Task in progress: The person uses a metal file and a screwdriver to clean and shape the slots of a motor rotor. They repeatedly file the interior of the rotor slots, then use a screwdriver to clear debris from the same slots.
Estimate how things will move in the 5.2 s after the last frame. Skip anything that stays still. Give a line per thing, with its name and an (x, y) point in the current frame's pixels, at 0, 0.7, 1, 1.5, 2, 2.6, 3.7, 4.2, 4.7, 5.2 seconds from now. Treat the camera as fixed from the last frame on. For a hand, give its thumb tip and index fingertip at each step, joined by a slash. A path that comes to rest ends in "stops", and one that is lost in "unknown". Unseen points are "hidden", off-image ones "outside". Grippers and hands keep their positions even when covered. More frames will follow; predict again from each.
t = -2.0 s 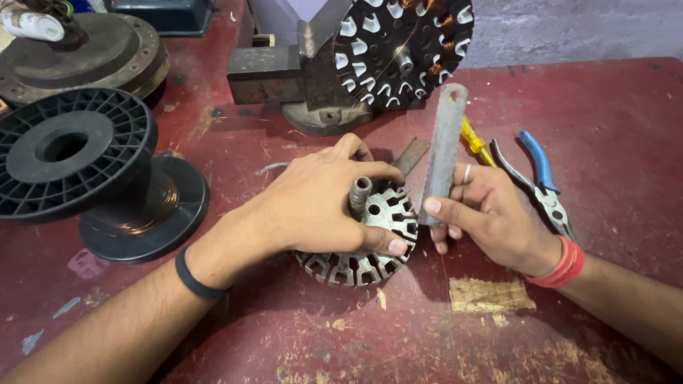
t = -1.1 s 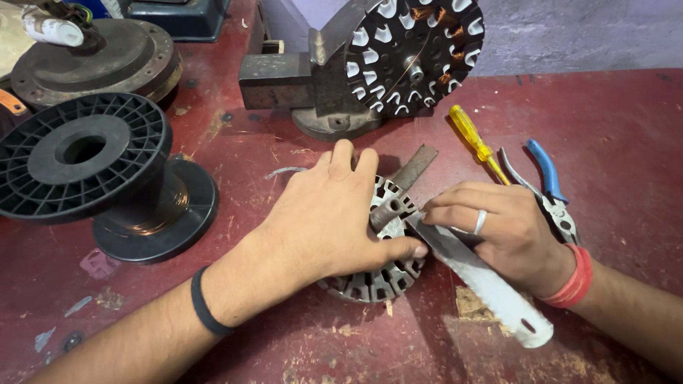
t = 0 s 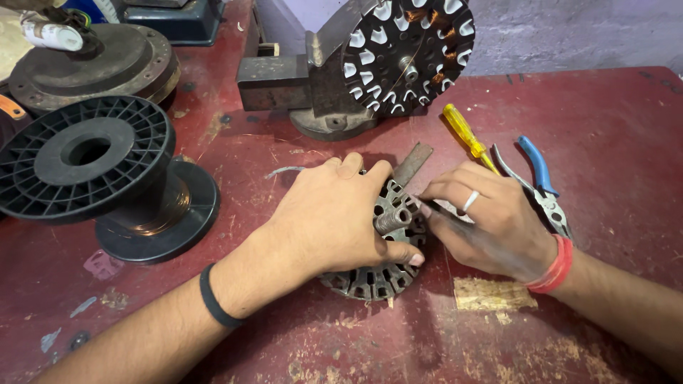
flat silver saw blade: (477, 241) (455, 247) (454, 245) (460, 242) (452, 233) (441, 244) (441, 241) (441, 257) (444, 249) (441, 251)
right hand: (431, 214)/(425, 198) (423, 223)/(415, 200) (420, 216)/(416, 198) (419, 216)/(415, 200) (417, 216)/(413, 202) (413, 215)/(413, 204) (420, 213)/(414, 196) (419, 222)/(412, 203) (424, 221)/(417, 200) (428, 221)/(419, 200)

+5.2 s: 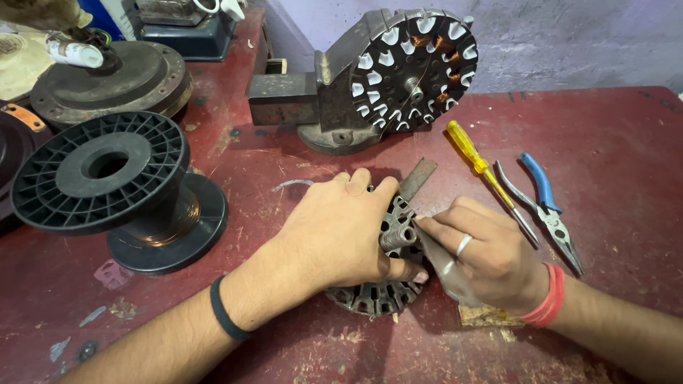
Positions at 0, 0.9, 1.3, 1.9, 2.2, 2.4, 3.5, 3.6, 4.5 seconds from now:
flat silver saw blade: (446, 268) (453, 279) (454, 263) (448, 280) (452, 258) (452, 278) (454, 287) (462, 266) (462, 161)
right hand: (433, 237)/(424, 216) (427, 245)/(421, 221) (430, 235)/(419, 215) (425, 239)/(417, 218) (425, 226)/(417, 213) (422, 232)/(416, 217) (421, 248)/(416, 228) (423, 238)/(419, 219) (456, 195)/(468, 213)

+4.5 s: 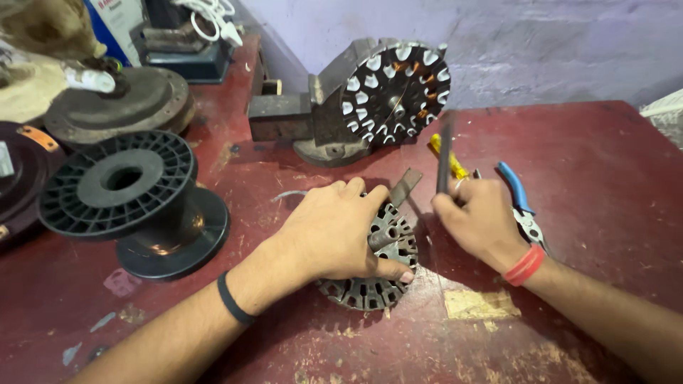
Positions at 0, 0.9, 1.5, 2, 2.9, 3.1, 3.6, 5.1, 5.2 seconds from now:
flat silver saw blade: (444, 165) (437, 196) (466, 191) stops
folded brown sandpaper strip: (401, 190) (401, 190) (402, 197) (424, 191) (426, 229) (429, 215) (427, 234) (431, 219) (426, 237)
right hand: (442, 198)/(454, 214) (407, 235)/(409, 231) (425, 206)/(402, 187) (420, 201)/(426, 190) (414, 252)/(399, 229) (417, 241)/(398, 215) (414, 241)/(401, 224) (401, 226)/(407, 225) (401, 232)/(405, 232)

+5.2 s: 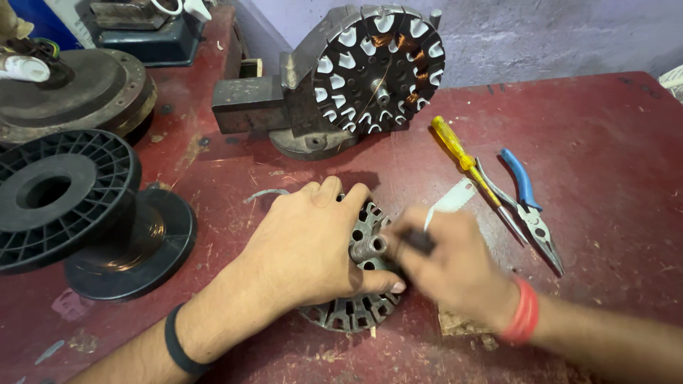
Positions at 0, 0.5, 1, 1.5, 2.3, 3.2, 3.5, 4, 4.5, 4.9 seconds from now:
folded brown sandpaper strip: (414, 239) (418, 222) (417, 224) (416, 227) (412, 258) (414, 225) (410, 257) (410, 259) (411, 258) (419, 222)
left hand: (393, 289)/(361, 195) (394, 286)/(359, 197) (396, 286)/(359, 199) (394, 289)/(359, 201) (386, 281)/(355, 206) (393, 289)/(358, 198) (386, 279)/(351, 207) (386, 281)/(351, 208) (386, 284)/(353, 206) (392, 290)/(357, 205)
right hand: (386, 235)/(390, 234) (386, 227)/(393, 231) (391, 232)/(398, 236) (390, 233)/(399, 236) (373, 245)/(386, 244) (389, 230)/(394, 237) (371, 246)/(387, 247) (370, 248)/(384, 248) (367, 244)/(382, 247) (388, 228)/(394, 232)

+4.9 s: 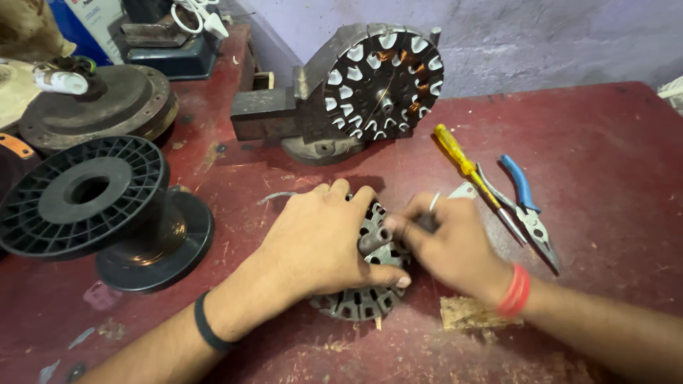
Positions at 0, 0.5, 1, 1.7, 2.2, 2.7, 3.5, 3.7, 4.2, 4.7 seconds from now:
flat silver saw blade: (459, 194) (459, 194) (459, 194) (459, 194) (459, 194) (459, 194) (429, 248) (426, 246) (419, 235) (420, 254)
folded brown sandpaper strip: (424, 223) (418, 230) (414, 239) (425, 220) (453, 175) (420, 221) stops
left hand: (398, 286)/(365, 206) (397, 287)/(360, 208) (399, 287)/(367, 198) (399, 287)/(368, 201) (394, 298)/(374, 204) (387, 302)/(389, 207) (385, 295)/(372, 191) (385, 297)/(379, 194) (382, 297)/(375, 203) (388, 292)/(367, 196)
right hand: (395, 229)/(400, 233) (398, 233)/(401, 235) (396, 239)/(392, 235) (392, 227)/(396, 227) (429, 178)/(431, 175) (437, 245)/(407, 229) (436, 263)/(415, 234) (432, 260)/(421, 236) (426, 242)/(425, 236) (406, 261)/(395, 236)

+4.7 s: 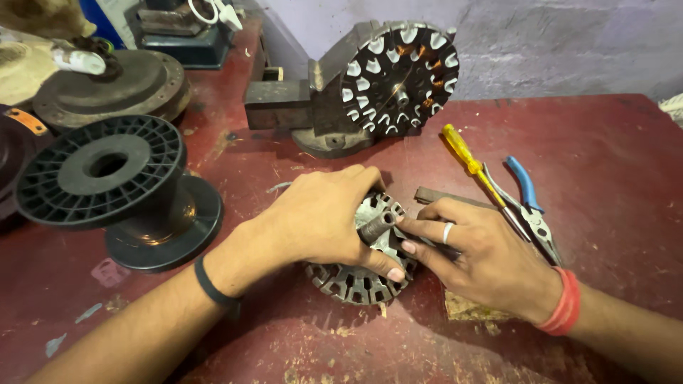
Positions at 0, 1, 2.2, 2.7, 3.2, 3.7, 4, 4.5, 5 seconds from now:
flat silver saw blade: (429, 243) (436, 271) (437, 269) (437, 268) (437, 275) (437, 273) (435, 273) (433, 260) (429, 254)
right hand: (413, 251)/(404, 227) (417, 268)/(404, 246) (415, 268)/(400, 246) (419, 271)/(403, 249) (414, 273)/(393, 245) (419, 268)/(402, 249) (412, 270)/(395, 243) (413, 267)/(395, 242) (407, 260)/(394, 231)

